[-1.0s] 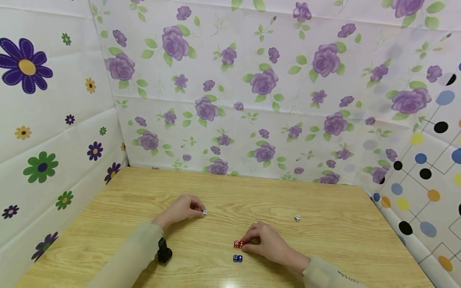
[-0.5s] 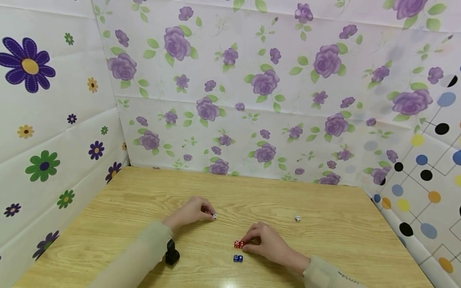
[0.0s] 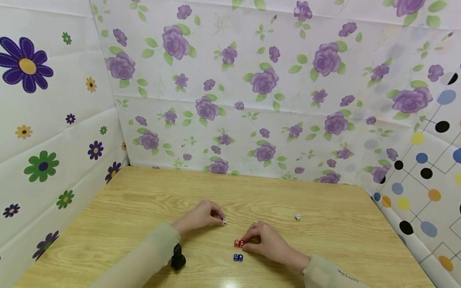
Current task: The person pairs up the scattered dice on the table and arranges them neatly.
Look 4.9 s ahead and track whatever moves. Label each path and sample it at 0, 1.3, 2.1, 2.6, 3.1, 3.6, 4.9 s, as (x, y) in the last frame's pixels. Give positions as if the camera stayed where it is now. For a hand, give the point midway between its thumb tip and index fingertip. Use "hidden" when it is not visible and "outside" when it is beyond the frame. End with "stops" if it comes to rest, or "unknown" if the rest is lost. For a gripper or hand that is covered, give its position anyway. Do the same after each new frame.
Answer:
white die: (225, 221) (237, 230) stops
white die: (297, 217) (297, 217) (297, 217) (297, 217) (298, 217) (298, 217) (274, 225)
left hand: (223, 220) (234, 230) stops
right hand: (238, 242) (237, 242) (241, 241) (258, 225) (285, 212) (293, 216) (270, 224)

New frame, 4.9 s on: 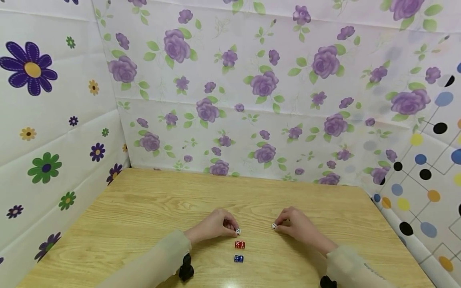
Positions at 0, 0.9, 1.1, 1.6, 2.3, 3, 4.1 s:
white die: (274, 226) (252, 229) (249, 230) (245, 231) stops
right hand: (271, 225) (249, 229) (246, 229) (243, 231) stops

